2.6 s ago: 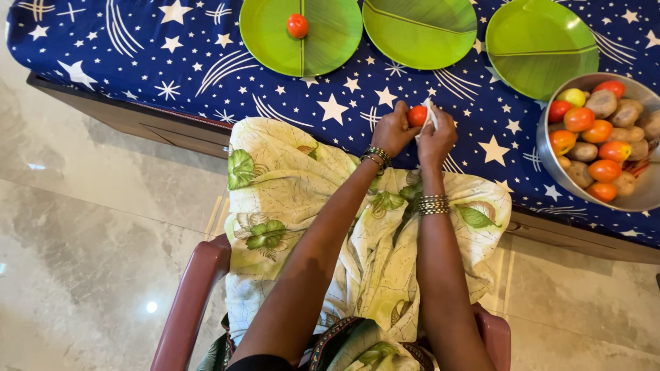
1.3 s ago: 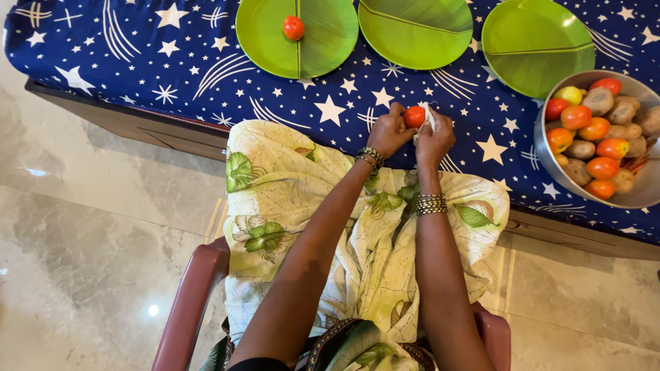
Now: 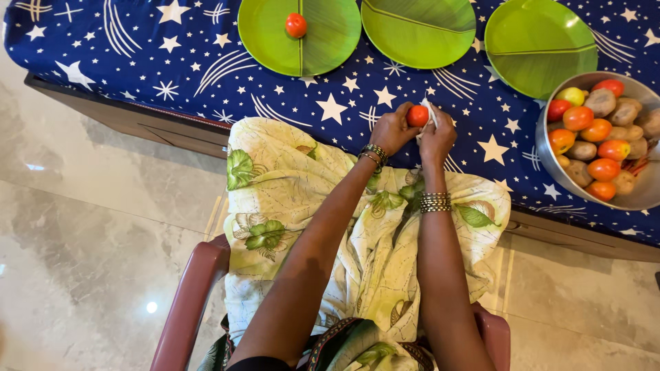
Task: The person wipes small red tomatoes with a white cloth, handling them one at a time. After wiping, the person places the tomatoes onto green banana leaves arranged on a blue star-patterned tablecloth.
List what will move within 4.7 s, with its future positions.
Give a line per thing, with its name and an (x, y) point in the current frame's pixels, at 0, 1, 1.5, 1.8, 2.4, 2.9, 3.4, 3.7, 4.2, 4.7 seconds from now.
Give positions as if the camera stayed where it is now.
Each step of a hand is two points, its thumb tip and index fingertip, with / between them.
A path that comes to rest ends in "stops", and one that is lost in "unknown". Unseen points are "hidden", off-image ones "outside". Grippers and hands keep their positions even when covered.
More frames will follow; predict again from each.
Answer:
white cloth: (429, 114) (425, 105) (427, 114) (420, 102) (424, 104) (427, 114) (417, 117) (430, 126) (431, 123) (425, 119)
left hand: (419, 130)/(411, 103) (412, 124)/(411, 103) (419, 129)/(409, 107) (410, 121)/(408, 109) (409, 122)/(410, 103) (418, 126)/(410, 105) (409, 122)/(408, 108) (418, 129)/(410, 104) stops
right hand: (431, 121)/(431, 103) (418, 125)/(418, 110) (428, 123)/(432, 107) (415, 124)/(410, 112) (419, 120)/(416, 109) (428, 119)/(432, 105) (419, 118)/(418, 108) (440, 123)/(440, 114) (433, 120)/(434, 111) (432, 118)/(433, 111)

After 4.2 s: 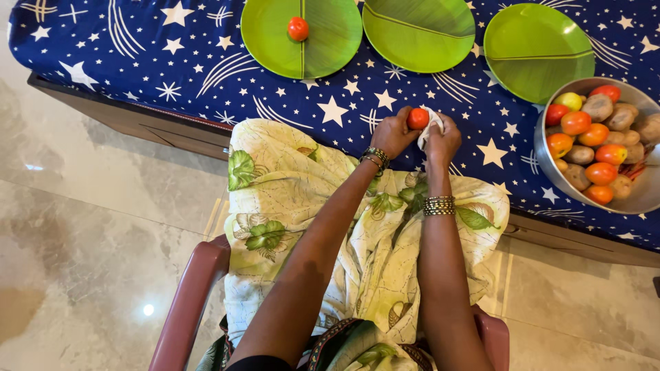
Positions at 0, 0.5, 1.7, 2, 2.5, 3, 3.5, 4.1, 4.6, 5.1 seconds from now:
small red tomato: (418, 118) (413, 119) (417, 117) (415, 117) (416, 114) (415, 117) (415, 121) (404, 109) stops
white cloth: (431, 125) (425, 121) (428, 120) (419, 117) (420, 112) (427, 121) (426, 121) (417, 109) (415, 125) (416, 127)
left hand: (420, 130)/(411, 107) (417, 131)/(411, 108) (418, 131)/(410, 108) (416, 128)/(412, 108) (417, 127)/(412, 106) (419, 133)/(414, 102) (421, 129)/(409, 116) (402, 105)/(406, 108) stops
right hand: (434, 122)/(434, 113) (432, 120)/(433, 113) (432, 121)/(432, 113) (424, 121)/(421, 114) (423, 124)/(418, 116) (434, 122)/(430, 109) (432, 119)/(428, 109) (412, 123)/(407, 110) (415, 124)/(415, 117) (417, 127)/(415, 124)

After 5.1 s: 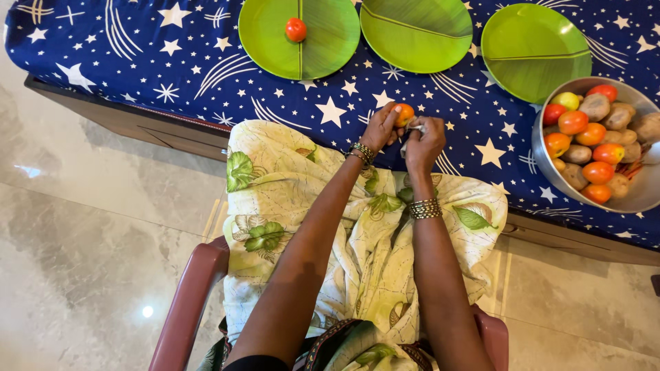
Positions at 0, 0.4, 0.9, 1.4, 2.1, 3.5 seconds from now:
left hand: (398, 108)/(406, 110) (398, 108)/(403, 110) (398, 108)/(403, 112) (400, 111)/(405, 112) (402, 113)/(406, 110) (410, 137)/(412, 112)

